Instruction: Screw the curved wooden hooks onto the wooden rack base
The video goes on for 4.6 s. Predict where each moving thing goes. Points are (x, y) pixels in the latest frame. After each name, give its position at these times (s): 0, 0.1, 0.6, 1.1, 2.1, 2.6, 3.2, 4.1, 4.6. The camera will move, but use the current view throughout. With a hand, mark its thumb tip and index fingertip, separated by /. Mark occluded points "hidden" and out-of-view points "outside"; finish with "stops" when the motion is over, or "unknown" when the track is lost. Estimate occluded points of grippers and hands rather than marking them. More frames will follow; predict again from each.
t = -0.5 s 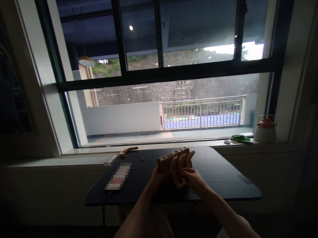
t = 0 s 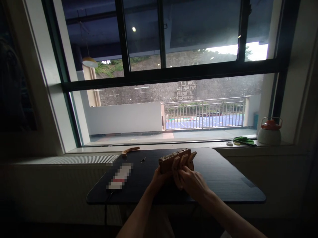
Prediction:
black-handled screwdriver: hidden hidden hidden hidden (194, 177) (183, 167) (180, 168) hidden hidden
left hand: (172, 173)/(170, 164) (172, 173)/(170, 164) (171, 174)/(170, 165) (171, 173)/(169, 164) (168, 168)/(167, 164) stops
right hand: (182, 176)/(180, 177) (181, 175)/(179, 177) (182, 176)/(178, 173) (181, 172)/(179, 172) (193, 180)/(189, 171) (184, 169)/(182, 168) (181, 168)/(179, 168) (177, 160)/(178, 160) (176, 159)/(178, 159)

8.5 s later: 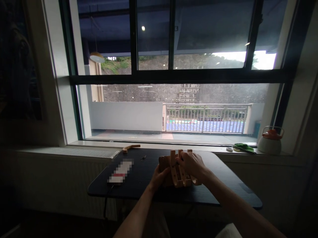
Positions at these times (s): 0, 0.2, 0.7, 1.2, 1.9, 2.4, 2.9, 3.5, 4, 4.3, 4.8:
right hand: (179, 157)/(182, 160) (180, 162)/(181, 162) (180, 165)/(180, 161) (180, 163)/(180, 162) (179, 161)/(180, 160) (179, 162)/(180, 162) (179, 161)/(180, 161) (179, 162)/(182, 162) (178, 161)/(180, 160) (180, 163)/(181, 162) (180, 166)/(181, 165)

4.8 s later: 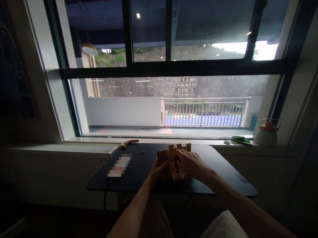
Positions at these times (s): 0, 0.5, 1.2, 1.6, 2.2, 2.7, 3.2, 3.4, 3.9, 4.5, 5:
wooden rack with curved hooks: (176, 163) (178, 161) (179, 165) (179, 165) (179, 166) (179, 167) (179, 166) (180, 165) (178, 161) (179, 156) (168, 156)
black-handled screwdriver: hidden (189, 154) (200, 162) (203, 171) (195, 172) (196, 172) (196, 173) (195, 175) (194, 185) (200, 173) (199, 170)
left hand: (168, 162)/(166, 157) (168, 160)/(166, 156) (165, 165)/(162, 162) (172, 165)/(170, 162) (173, 167)/(171, 162) (173, 168)/(172, 162) (171, 168)/(167, 163) (173, 164)/(171, 161) (173, 167)/(163, 153) (167, 159)/(162, 151) (165, 159)/(167, 156)
right hand: (178, 159)/(179, 158) (193, 150)/(197, 160) (199, 166)/(199, 168) (193, 167)/(193, 165) (191, 169)/(189, 167) (191, 168)/(189, 166) (190, 170)/(189, 167) (188, 172)/(189, 167) (190, 172)/(194, 160) (191, 164)/(189, 160) (200, 174)/(198, 171)

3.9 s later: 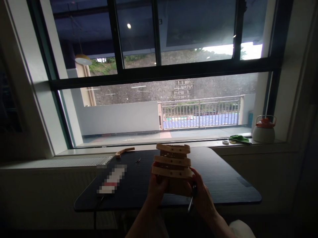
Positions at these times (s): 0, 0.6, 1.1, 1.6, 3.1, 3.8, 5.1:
wooden rack with curved hooks: (173, 169) (175, 164) (163, 164) (166, 169) (170, 171) stops
black-handled screwdriver: (193, 196) (197, 182) (197, 178) (184, 181) (181, 181) (179, 181) hidden
left hand: (168, 177)/(157, 162) (162, 168)/(156, 159) (160, 168)/(162, 164) (162, 170)/(166, 165) (164, 174)/(165, 167) (165, 176)/(166, 168) (166, 177)/(166, 168)
right hand: (187, 182)/(191, 167) (187, 173)/(186, 168) (197, 182)/(195, 180) (187, 187)/(181, 179) (183, 184)/(179, 181) (180, 184)/(178, 182) (178, 183)/(175, 181)

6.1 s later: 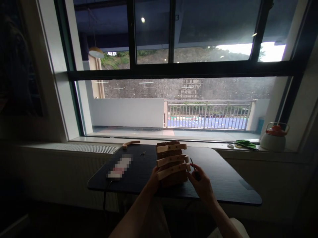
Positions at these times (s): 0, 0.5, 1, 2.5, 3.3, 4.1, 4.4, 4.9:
wooden rack with curved hooks: (172, 164) (174, 165) (173, 164) (173, 164) (179, 174) (176, 174) stops
black-handled screwdriver: (195, 170) (193, 172) (198, 184) hidden hidden (173, 159) stops
left hand: (168, 165)/(171, 161) (168, 166)/(170, 162) (169, 166)/(172, 161) (170, 170)/(170, 163) (170, 163)/(175, 168) (174, 165)/(174, 169) stops
right hand: (189, 172)/(191, 165) (187, 170)/(190, 165) (199, 188)/(195, 181) (190, 181)/(180, 176) (171, 157)/(173, 158) (172, 153)/(172, 154) (173, 153)/(176, 156) (172, 151)/(174, 153)

